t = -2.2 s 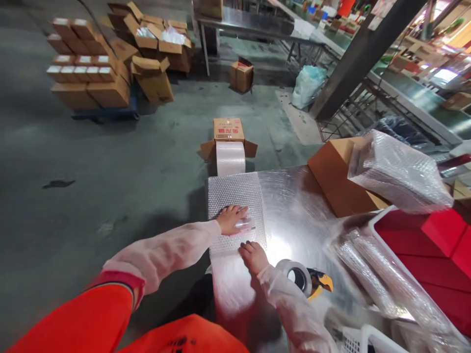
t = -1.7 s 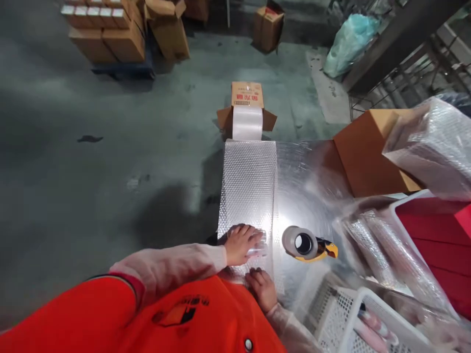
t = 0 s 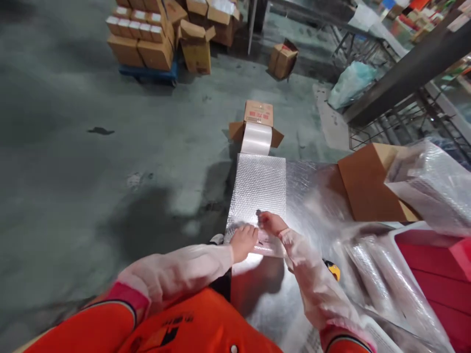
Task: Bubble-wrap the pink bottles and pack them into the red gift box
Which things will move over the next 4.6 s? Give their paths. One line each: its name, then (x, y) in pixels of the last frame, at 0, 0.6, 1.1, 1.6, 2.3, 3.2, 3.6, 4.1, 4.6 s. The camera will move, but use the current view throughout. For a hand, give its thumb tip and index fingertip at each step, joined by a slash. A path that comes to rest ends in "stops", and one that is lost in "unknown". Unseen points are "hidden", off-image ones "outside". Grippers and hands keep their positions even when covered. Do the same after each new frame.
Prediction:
pair of pink bottles: (263, 237) (265, 221) (262, 214) (260, 237) (262, 235) (254, 231) (256, 233) (255, 235) (253, 305)
bubble wrap sheet: (258, 216) (260, 210) (260, 207) (257, 231) (255, 236) (252, 233) (256, 233) (255, 235) (249, 303)
pink utility knife: hidden hidden hidden hidden (276, 208) (265, 185) (258, 186) stops
tape roll in yellow dispenser: (331, 270) (331, 270) (331, 270) (331, 270) (331, 270) (331, 270) (331, 270) (331, 270) (321, 277)
left hand: (249, 247)/(257, 233) (253, 226)/(257, 212) (255, 214)/(259, 209) unknown
right hand: (266, 225)/(261, 223) (269, 223)/(266, 214) (265, 225)/(263, 207) (269, 247)/(260, 231) (271, 235)/(273, 217) (264, 216)/(264, 209) (269, 206)/(268, 209) (260, 252)/(257, 223) (251, 297)/(265, 287)

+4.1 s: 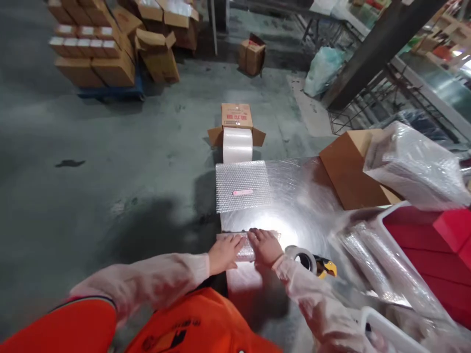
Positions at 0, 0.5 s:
pair of pink bottles: (247, 246) (255, 318)
bubble wrap sheet: (247, 246) (251, 318)
tape roll in yellow dispenser: (309, 264) (325, 296)
left hand: (238, 263)/(246, 240) (299, 299)/(311, 281)
right hand: (254, 262)/(247, 232) (252, 311)/(264, 297)

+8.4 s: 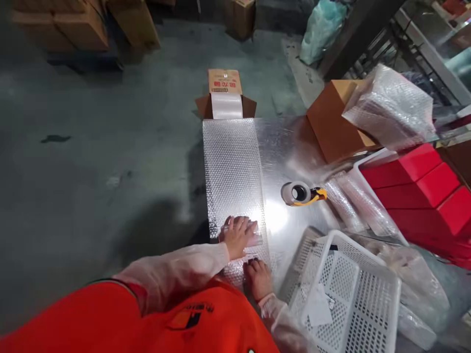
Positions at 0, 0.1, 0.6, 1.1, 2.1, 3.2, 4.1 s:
pair of pink bottles: (247, 234) (247, 236) (245, 237) (236, 232) (241, 200) (240, 195) (241, 205)
bubble wrap sheet: (235, 206) (235, 208) (240, 212) (235, 196) (236, 184) (236, 188) (237, 202)
left hand: (249, 251)/(256, 225) (250, 256)/(257, 232) (239, 242)/(243, 237) (228, 228)/(228, 226) (235, 202)/(236, 200) (231, 199)/(230, 192) (228, 218)/(230, 208)
right hand: (248, 271)/(244, 268) (247, 271)/(244, 268) (250, 274)/(248, 271) (248, 220)/(244, 221) (251, 205)/(248, 200) (247, 200)/(244, 189) (254, 212)/(245, 200)

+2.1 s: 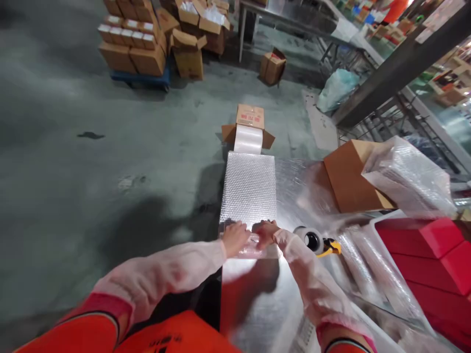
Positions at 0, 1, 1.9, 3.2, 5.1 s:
bubble wrap sheet: (249, 221) (248, 225) (247, 240) (247, 246) (254, 245)
left hand: (246, 242)/(246, 239) (242, 238)/(241, 229) (235, 259)/(238, 246) unknown
right hand: (260, 247)/(257, 240) (256, 240)/(255, 227) (262, 257)/(254, 239) (270, 226)/(269, 204) (270, 236)/(265, 230)

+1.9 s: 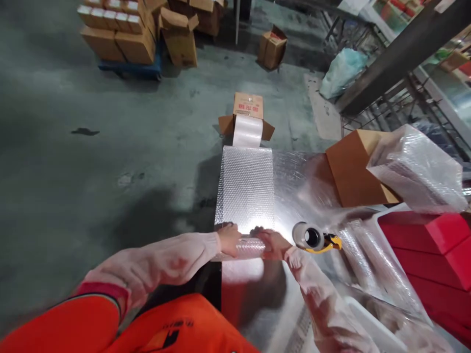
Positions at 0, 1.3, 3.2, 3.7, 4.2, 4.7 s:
pair of pink bottles: (250, 245) (255, 240) (255, 240) (253, 238) (266, 283) (268, 275)
bubble wrap sheet: (246, 238) (246, 243) (254, 242) (250, 238) (258, 278) (262, 264)
pink utility knife: hidden hidden (256, 185) (255, 189) (250, 196) hidden
tape roll in yellow dispenser: (315, 238) (315, 238) (315, 238) (315, 238) (313, 247) (293, 260)
right hand: (262, 254)/(254, 237) (270, 223)/(269, 200) (270, 232)/(265, 226) (263, 246)/(261, 240) (253, 276)/(273, 263) (259, 280)/(263, 263)

